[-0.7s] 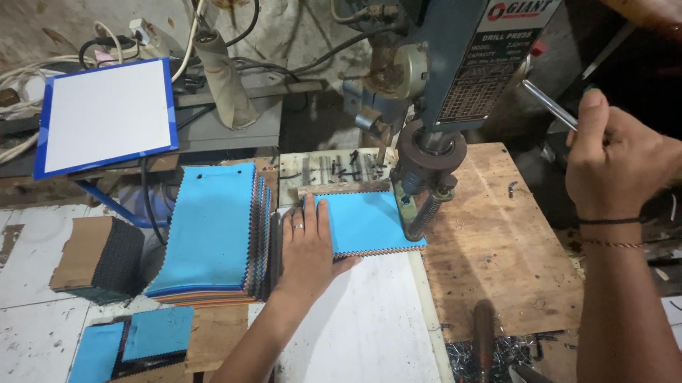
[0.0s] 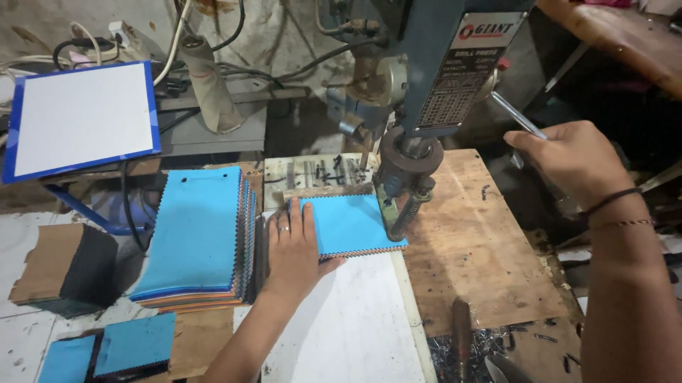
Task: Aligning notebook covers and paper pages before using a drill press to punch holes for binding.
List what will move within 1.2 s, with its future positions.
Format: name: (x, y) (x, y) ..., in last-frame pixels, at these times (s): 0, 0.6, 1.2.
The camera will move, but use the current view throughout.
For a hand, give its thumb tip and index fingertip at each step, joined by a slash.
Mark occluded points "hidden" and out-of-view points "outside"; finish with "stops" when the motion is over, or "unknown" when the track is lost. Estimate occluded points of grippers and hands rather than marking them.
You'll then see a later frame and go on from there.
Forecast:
right hand: (506, 136)/(559, 160) (523, 140)/(540, 171) (521, 143)/(532, 170)

